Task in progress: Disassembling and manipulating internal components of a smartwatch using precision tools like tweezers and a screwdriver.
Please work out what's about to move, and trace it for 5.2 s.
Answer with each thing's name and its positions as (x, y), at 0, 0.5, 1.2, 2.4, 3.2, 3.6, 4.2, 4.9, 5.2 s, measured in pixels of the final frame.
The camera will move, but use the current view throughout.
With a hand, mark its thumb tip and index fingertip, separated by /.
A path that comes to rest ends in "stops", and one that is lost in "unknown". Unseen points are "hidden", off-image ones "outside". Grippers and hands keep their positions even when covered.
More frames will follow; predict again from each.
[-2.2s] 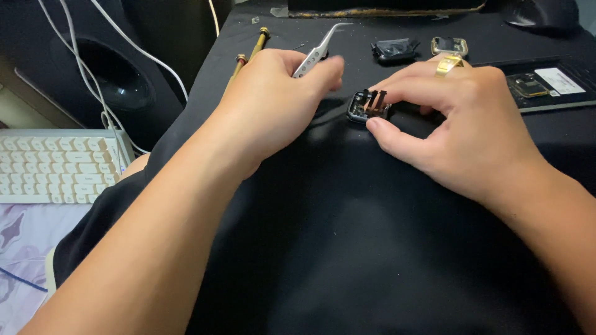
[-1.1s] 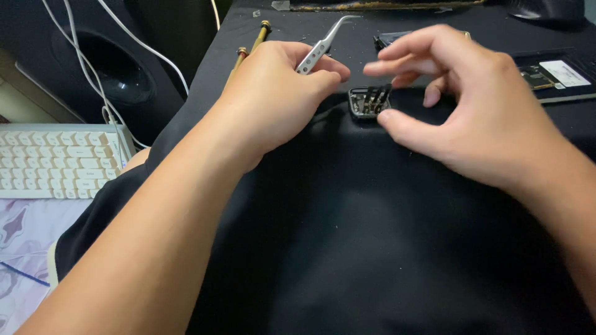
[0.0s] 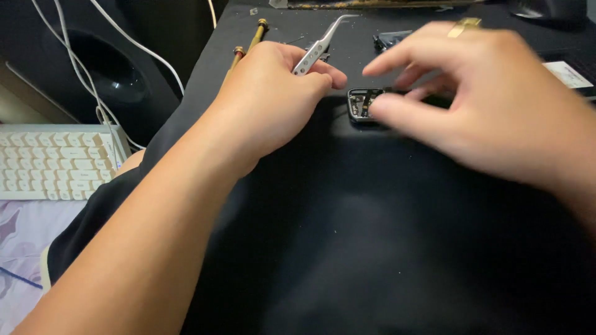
curved silver tweezers: (318, 47) (314, 50) (322, 55) (237, 53) stops
brass screwdriver with red band: (231, 68) (231, 68) (231, 68) (235, 69) (241, 33) (273, 34) (258, 18) stops
left hand: (325, 79)/(343, 90) (330, 77)/(340, 91) (339, 87)/(349, 98) (219, 80)/(228, 93) (236, 28)/(248, 32) (271, 15)/(282, 32) (259, 20)/(271, 28) (254, 22)/(264, 35) (259, 24)/(269, 32)
right hand: (377, 111)/(366, 82) (365, 123)/(370, 107) (368, 134)/(401, 72) (371, 126)/(375, 119) (367, 127)/(367, 117) stops

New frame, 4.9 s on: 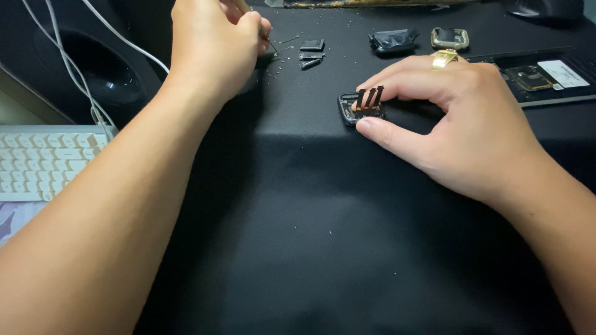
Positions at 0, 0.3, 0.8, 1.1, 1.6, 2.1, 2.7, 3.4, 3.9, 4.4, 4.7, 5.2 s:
open black smartwatch case: (359, 109) (359, 109) (360, 108) (360, 105) (363, 106) (363, 106) (363, 106) (362, 105) (364, 100) (370, 101) (370, 105) (377, 105)
curved silver tweezers: (230, 48) (230, 48) (230, 48) (230, 48) (230, 48) (230, 48) (230, 48) (230, 48) (230, 48) (230, 48) (237, 41) (241, 41)
brass screwdriver with red band: (246, 13) (249, 16) (250, 17) (264, 13) (327, 31) (329, 35) (329, 35) (273, 12) (189, 19) (223, 80) (223, 89) (223, 89)
left hand: (250, 19)/(261, 32) (256, 21)/(266, 29) (257, 24)/(266, 32) (263, 5)/(271, 15) (355, 24)/(321, 32) (361, 30)/(323, 37) (360, 31)/(323, 35) (288, 14)/(281, 19) (206, 26)/(208, 56) (238, 79)/(227, 83) (227, 37)/(221, 40) (223, 17)/(219, 30)
right hand: (362, 125)/(368, 116) (362, 125)/(365, 117) (363, 126)/(369, 118) (367, 123)/(369, 96) (387, 88)/(379, 77) (384, 89)/(387, 86) (384, 87)/(388, 87) (357, 135)/(367, 75) (384, 115)/(367, 55) (365, 119)/(364, 73) (367, 120)/(364, 78) (371, 120)/(370, 81)

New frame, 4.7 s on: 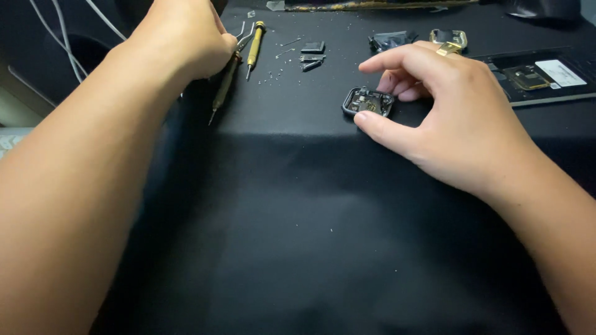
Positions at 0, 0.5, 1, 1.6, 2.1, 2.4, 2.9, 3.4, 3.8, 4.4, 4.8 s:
curved silver tweezers: (238, 43) (242, 43) (247, 42) (249, 48) (295, 49) (290, 80) (318, 87) (317, 83) (322, 78) (322, 80) (311, 77)
left hand: (229, 39)/(223, 42) (225, 20)/(221, 32) (249, 42)/(247, 42) (246, 44)/(248, 46) (285, 53)/(290, 56) (303, 84)/(303, 87) (319, 89)/(313, 93) (324, 86)/(325, 91) (329, 79)/(331, 88) (326, 80)/(328, 93) (308, 78)/(316, 85)
right hand: (364, 119)/(361, 78) (368, 118)/(367, 80) (367, 118)/(366, 82) (360, 124)/(367, 77) (359, 128)/(369, 74) (359, 125)/(371, 68) (353, 127)/(375, 79) (352, 131)/(376, 76) (355, 129)/(376, 73) (355, 128)/(377, 74) (354, 128)/(374, 85)

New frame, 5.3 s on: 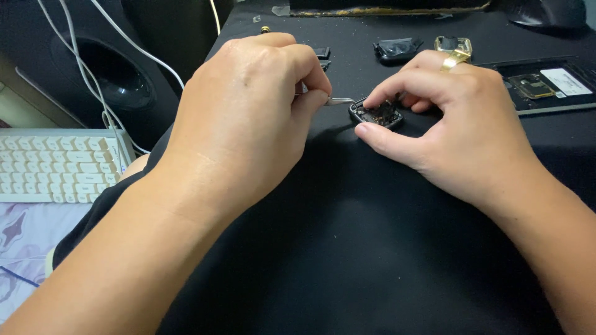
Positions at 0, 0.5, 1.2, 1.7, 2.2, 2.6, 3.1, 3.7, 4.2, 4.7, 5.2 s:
curved silver tweezers: (317, 100) (315, 92) (310, 101) (293, 86) (304, 100) (307, 99) (309, 99) (316, 99) (313, 95) (214, 41) (232, 45)
brass screwdriver with red band: (236, 68) (236, 68) (236, 68) (236, 68) (236, 68) (236, 68) (236, 68) (236, 68) (236, 68) (236, 68) (234, 81)
left hand: (307, 92)/(316, 101) (305, 89)/(314, 92) (305, 94)/(315, 99) (290, 78)/(294, 83) (297, 93)/(308, 98) (300, 93)/(310, 96) (299, 93)/(308, 100) (304, 93)/(315, 101) (308, 91)/(314, 91) (198, 74)/(214, 34) (232, 88)/(224, 105)
right hand: (361, 133)/(366, 110) (361, 128)/(364, 111) (361, 126)/(365, 112) (360, 130)/(371, 105) (361, 132)/(380, 99) (362, 133)/(381, 100) (360, 131)/(379, 103) (360, 131)/(371, 109) (360, 131)/(364, 110) stops

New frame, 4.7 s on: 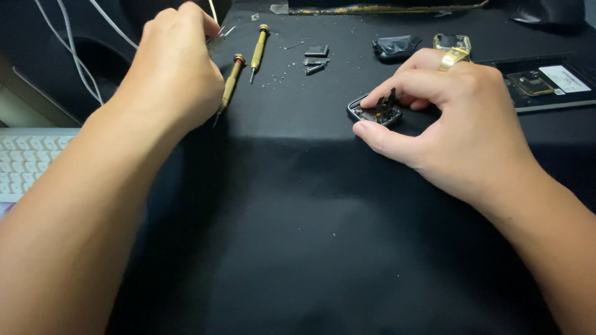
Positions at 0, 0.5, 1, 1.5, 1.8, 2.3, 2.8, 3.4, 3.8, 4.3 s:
curved silver tweezers: (212, 40) (231, 44) stops
brass screwdriver with red band: (229, 88) (232, 79) (216, 25) (213, 39) (216, 41) (215, 42) (212, 43) (204, 43) (207, 45) (214, 43)
left hand: (196, 73)/(213, 33) (231, 87)/(223, 105) (216, 12)/(225, 11) (234, 46)/(180, 4) (231, 45)/(185, 11) (229, 45)/(183, 13) (227, 46)/(185, 19) (217, 47)/(176, 13) (215, 53)/(181, 15) (223, 44)/(186, 10)

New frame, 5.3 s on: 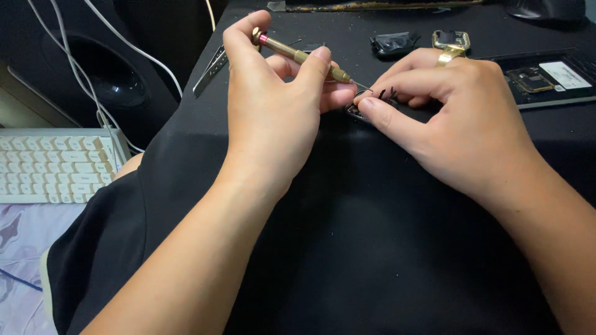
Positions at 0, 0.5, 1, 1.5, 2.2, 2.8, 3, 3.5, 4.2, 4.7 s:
brass screwdriver with red band: (307, 60) (309, 61) (309, 62) (277, 48) (308, 47) (315, 48) (319, 49) (305, 48) (271, 62) (270, 68)
left hand: (322, 51)/(279, 24) (322, 54)/(280, 25) (321, 57)/(280, 25) (297, 43)/(247, 2) (325, 59)/(296, 13) (331, 62)/(306, 18) (333, 65)/(313, 24) (322, 55)/(293, 17) (291, 49)/(242, 23) (287, 51)/(239, 26)
right hand: (362, 106)/(365, 107) (365, 99)/(366, 105) (365, 100)/(368, 106) (359, 110)/(355, 108) (360, 110)/(354, 101) (361, 110)/(356, 106) (361, 109)/(358, 106) (356, 113)/(357, 105) (359, 113)/(355, 109) (357, 118)/(354, 113)

